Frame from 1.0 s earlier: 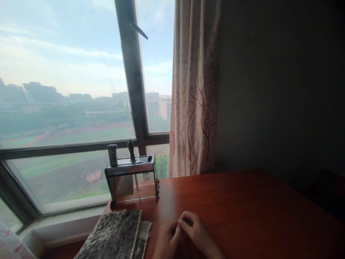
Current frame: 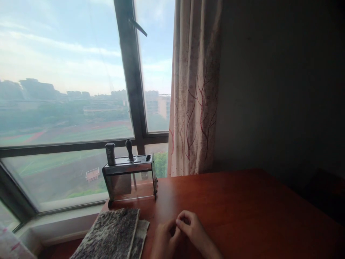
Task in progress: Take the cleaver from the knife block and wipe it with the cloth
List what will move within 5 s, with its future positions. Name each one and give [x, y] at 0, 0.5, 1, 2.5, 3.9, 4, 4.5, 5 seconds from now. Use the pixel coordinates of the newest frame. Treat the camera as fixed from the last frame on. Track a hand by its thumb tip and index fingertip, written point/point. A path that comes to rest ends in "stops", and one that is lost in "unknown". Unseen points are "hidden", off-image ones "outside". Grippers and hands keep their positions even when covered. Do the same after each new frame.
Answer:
grey patterned cloth: [112, 235] [112, 235] [118, 242] [176, 239] [178, 247] [176, 247] [173, 251] [173, 251]
left hand: [181, 224]/[186, 224] [180, 229]/[184, 227] [110, 244]/[117, 225] [169, 252]/[171, 228] outside/[173, 241] [158, 247]/[164, 228] [110, 180]/[100, 171] [111, 183]/[107, 173]
right hand: [176, 221]/[178, 225] [178, 217]/[179, 223] [175, 220]/[173, 223] [189, 233]/[185, 219] [183, 253]/[174, 235] [181, 246]/[174, 228] [153, 186]/[157, 168] [150, 186]/[156, 166]

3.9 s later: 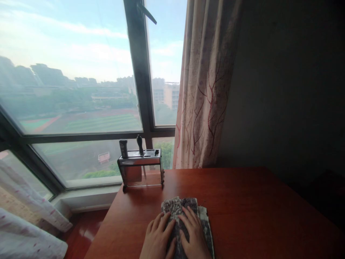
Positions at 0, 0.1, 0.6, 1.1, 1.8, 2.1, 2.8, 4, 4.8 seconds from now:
grey patterned cloth: [181, 227] [180, 228] [178, 231] [178, 231] [178, 231] [178, 231] [177, 229] [176, 235] [178, 233]
clear knife block with metal top: [141, 170] [141, 170] [141, 170] [143, 171] [171, 173] [175, 173] stops
left hand: [171, 239]/[177, 222] [165, 226]/[170, 212] [123, 170]/[114, 161] [124, 173]/[120, 163] [152, 178]/[150, 166] [156, 179]/[154, 167] [159, 215]/[159, 204] [160, 222]/[160, 224] [164, 223]/[164, 212]
right hand: [185, 231]/[178, 217] [184, 227]/[178, 212] [160, 177]/[164, 161] [158, 177]/[163, 159] [188, 178]/[193, 163] [193, 179]/[198, 164] [201, 214]/[199, 208] [193, 226]/[193, 224] [204, 227]/[191, 220]

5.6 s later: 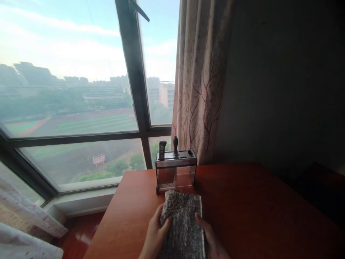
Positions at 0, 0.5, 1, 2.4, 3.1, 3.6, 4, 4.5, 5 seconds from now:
grey patterned cloth: [182, 224] [189, 206] [185, 199] [182, 220] [183, 219] [182, 219] [191, 216] [190, 214] [197, 205]
black-handled cleaver: [166, 168] [166, 168] [166, 168] [169, 162] [162, 139] [158, 166] [175, 199] [180, 208] [183, 208]
left hand: [171, 216]/[169, 205] [161, 190]/[156, 181] [166, 187]/[162, 174] [168, 138]/[167, 137] [146, 109]/[144, 110] [137, 148]/[135, 149] [146, 179]/[145, 179] [153, 195]/[152, 189] [160, 204]/[165, 202]
right hand: [196, 215]/[186, 218] [197, 200]/[195, 199] [192, 193]/[190, 189] [194, 211]/[187, 214] [194, 210]/[187, 213] [194, 210]/[187, 212] [205, 205]/[191, 203] [205, 203]/[192, 201] [210, 203]/[199, 199]

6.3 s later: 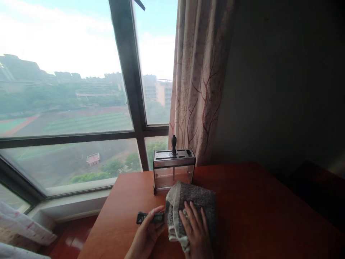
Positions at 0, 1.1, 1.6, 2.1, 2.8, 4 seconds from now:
grey patterned cloth: [191, 212] [193, 208] [173, 218] [195, 202] [171, 218] [204, 204]
black-handled cleaver: [164, 215] [168, 211] [167, 215] [169, 208] [169, 213] [175, 207]
right hand: [181, 235]/[179, 213] [187, 228]/[187, 205] [165, 244]/[163, 216] [193, 219]/[190, 198] [164, 245]/[163, 214] [204, 214]/[207, 200]

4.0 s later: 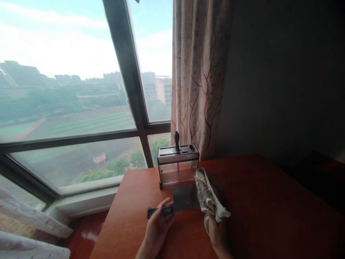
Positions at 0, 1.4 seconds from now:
grey patterned cloth: [209, 196] [184, 211]
black-handled cleaver: [181, 200] [176, 209]
right hand: [209, 206]/[211, 193] [176, 232]/[175, 207]

